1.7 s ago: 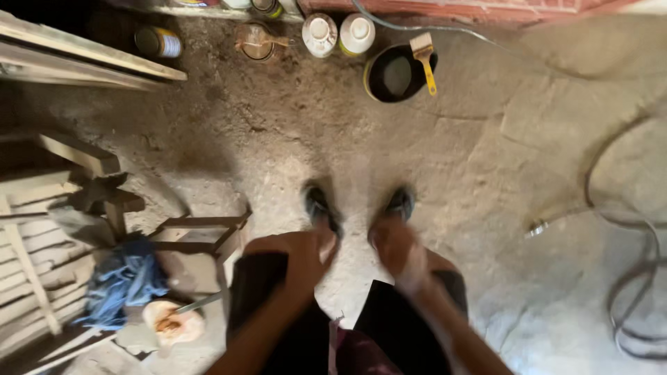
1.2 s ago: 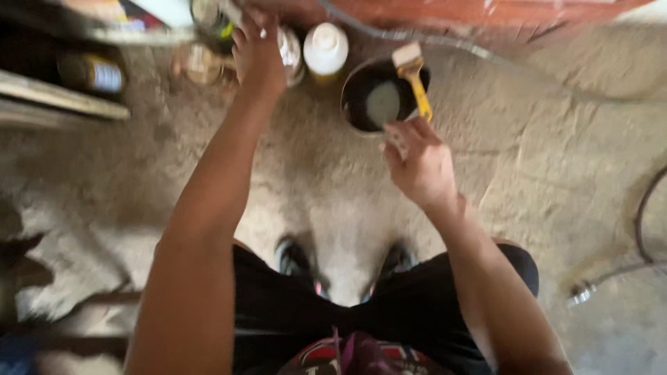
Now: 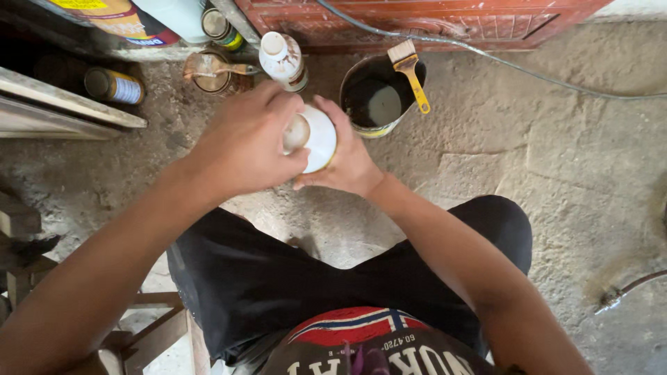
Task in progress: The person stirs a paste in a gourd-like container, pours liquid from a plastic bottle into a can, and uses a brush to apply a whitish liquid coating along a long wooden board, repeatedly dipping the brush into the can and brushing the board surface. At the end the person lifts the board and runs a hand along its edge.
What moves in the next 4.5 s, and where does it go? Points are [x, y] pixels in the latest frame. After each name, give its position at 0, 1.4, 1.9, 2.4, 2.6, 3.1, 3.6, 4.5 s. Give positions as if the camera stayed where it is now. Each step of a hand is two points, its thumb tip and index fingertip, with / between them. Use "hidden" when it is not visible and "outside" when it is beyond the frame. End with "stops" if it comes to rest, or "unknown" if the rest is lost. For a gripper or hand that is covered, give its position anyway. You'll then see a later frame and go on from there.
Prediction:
white plastic bottle with yellow label: [316, 144] [387, 153] [388, 140] [390, 145] [395, 140] [388, 143] [409, 129] [415, 152]
white bottle cap: [295, 132] [364, 131] [369, 115] [367, 115] [375, 113] [360, 99] [343, 82] [328, 91]
left hand: [299, 156]/[293, 115] [359, 143]/[383, 128] [384, 146]/[354, 120] [391, 125]/[363, 116] [393, 145]/[375, 87] [390, 106]/[353, 109] [368, 98]/[348, 70] [354, 107]/[334, 75]
right hand: [296, 186]/[320, 99] [377, 179]/[405, 122] [375, 164]/[411, 111] [380, 168]/[410, 117] [383, 162]/[417, 114] [379, 166]/[412, 116] [395, 152]/[438, 106] [396, 153]/[440, 112]

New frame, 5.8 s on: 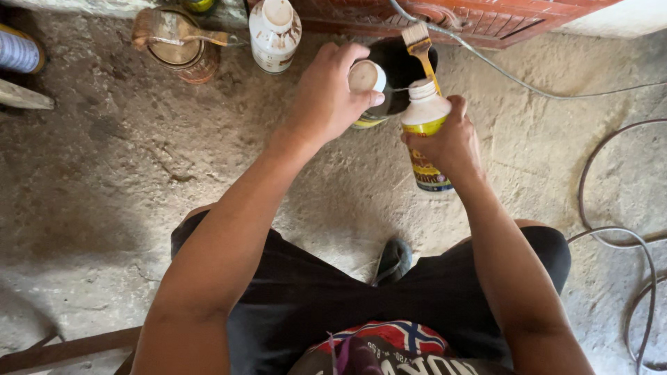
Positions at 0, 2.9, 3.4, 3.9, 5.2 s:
white plastic bottle with yellow label: [428, 139] [375, 130] [375, 132] [374, 134] [300, 96]
white bottle cap: [366, 78] hidden [378, 70] [376, 70] [308, 90]
right hand: [405, 139]/[449, 101] [371, 147]/[384, 83] [368, 149]/[380, 83] [364, 152]/[378, 85] [432, 92]/[451, 81]

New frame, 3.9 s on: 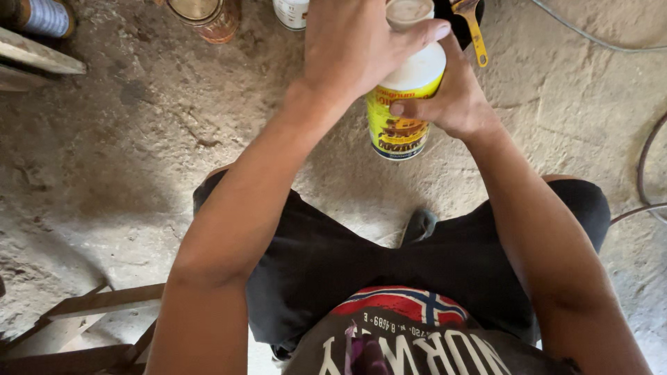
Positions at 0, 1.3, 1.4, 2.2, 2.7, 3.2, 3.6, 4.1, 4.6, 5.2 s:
white plastic bottle with yellow label: [403, 96] [325, 56] [325, 56] [325, 56] [325, 56] hidden hidden hidden hidden hidden
white bottle cap: [410, 12] [333, 47] [333, 47] [333, 47] [333, 47] hidden hidden hidden hidden hidden
open green and yellow can: hidden [430, 30] [425, 32] [648, 156] hidden hidden hidden outside outside outside
paintbrush with yellow handle: [470, 19] [479, 4] [481, 2] hidden hidden hidden hidden hidden hidden hidden
left hand: [439, 32]/outside [412, 61]/[380, 47] [409, 58]/[379, 63] [589, 158]/[621, 72] unknown
right hand: [392, 111]/[411, 35] [472, 46]/[496, 31] [471, 44]/[490, 34] outside unknown

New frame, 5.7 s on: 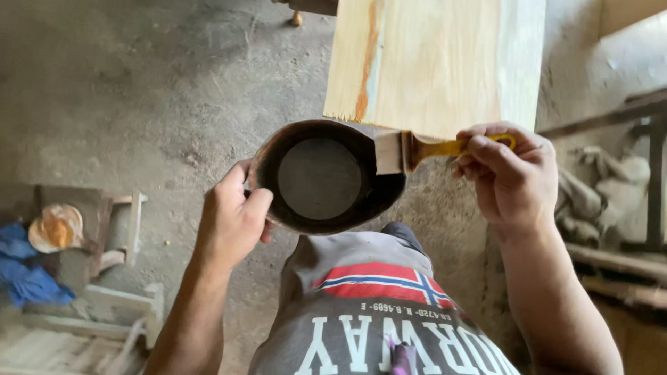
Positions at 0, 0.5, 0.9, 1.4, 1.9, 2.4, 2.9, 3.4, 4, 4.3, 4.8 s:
open green and yellow can: [326, 176] [331, 195] [372, 232] [387, 235] [390, 258] [344, 321] [351, 308] [401, 218] outside outside outside
paintbrush with yellow handle: [427, 149] [373, 69] [358, 75] [346, 64] outside outside outside outside outside outside outside
left hand: [263, 190]/[271, 167] [312, 248]/[301, 235] [378, 288]/[365, 282] [396, 287]/[375, 282] [420, 312]/[400, 317] outside [384, 361]/[376, 360] [470, 278]/[442, 273] outside outside outside
right hand: [476, 140]/[468, 135] [401, 33]/[392, 34] [377, 42]/[369, 43] [365, 25]/[359, 27] outside unknown

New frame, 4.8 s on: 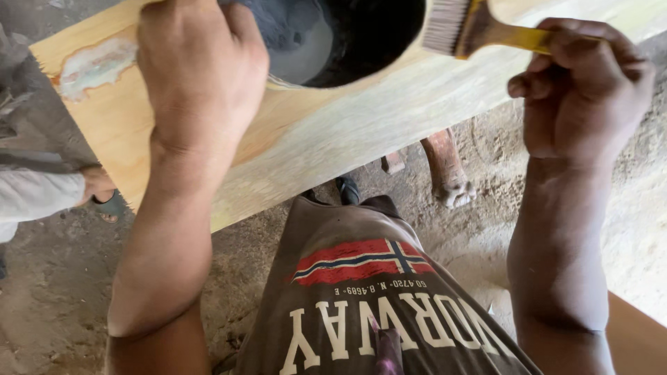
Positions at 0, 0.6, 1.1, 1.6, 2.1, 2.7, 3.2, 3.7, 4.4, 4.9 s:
open green and yellow can: [323, 36] [297, 34] [308, 34] [320, 62] [299, 56] [127, 148] [74, 156] [149, 143] [180, 120] [184, 95]
paintbrush with yellow handle: [498, 33] [370, 133] [446, 83] [383, 90] [362, 52] [385, 121] [455, 71] [396, 131] [484, 130] [453, 104]
left hand: [224, 3]/[218, 12] [187, 20]/outside [288, 78]/[267, 46] [287, 123]/[304, 129] [283, 136]/[280, 133] [132, 199]/[120, 206] [109, 234]/[76, 233] [161, 213]/[143, 217] [164, 206]/[169, 196] [170, 190]/[173, 189]
right hand: [567, 41]/[557, 32] [393, 144]/[387, 148] [466, 91]/[461, 97] [415, 117]/[402, 108] [397, 54]/[382, 45] [399, 116]/[393, 120] [468, 55]/[459, 60] [424, 127]/[408, 133] [498, 124]/[490, 127] [491, 103]/[474, 112]

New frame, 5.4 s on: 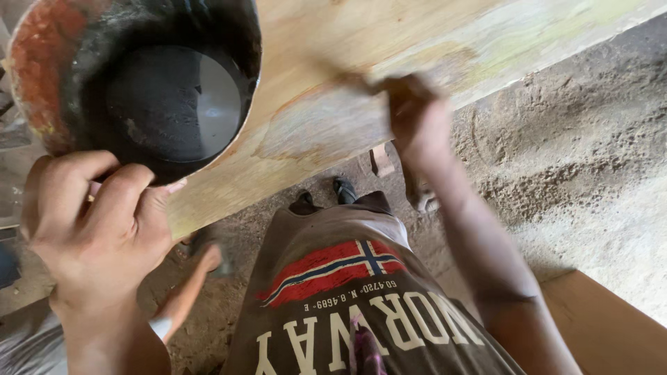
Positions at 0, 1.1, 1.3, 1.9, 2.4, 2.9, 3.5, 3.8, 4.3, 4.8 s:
open green and yellow can: [139, 85] [78, 93] [5, 107] outside outside outside outside outside [4, 229] [24, 234]
paintbrush with yellow handle: [373, 86] [181, 65] [225, 61] [293, 178] [301, 151] [143, 224] [162, 226] [166, 220] [207, 216] [147, 257]
left hand: [134, 188]/[143, 182] [109, 179]/[82, 184] [18, 183]/outside outside outside outside outside [6, 275]/outside [12, 277]/outside [21, 280]/[15, 282]
right hand: [398, 89]/[388, 100] [208, 57]/[198, 57] [268, 55]/[253, 61] [298, 175]/[296, 179] [309, 150]/[304, 150] [170, 233]/[168, 231] [174, 225]/[178, 221] [181, 211]/[185, 208] [207, 213]/[209, 212] [156, 266]/[145, 263]

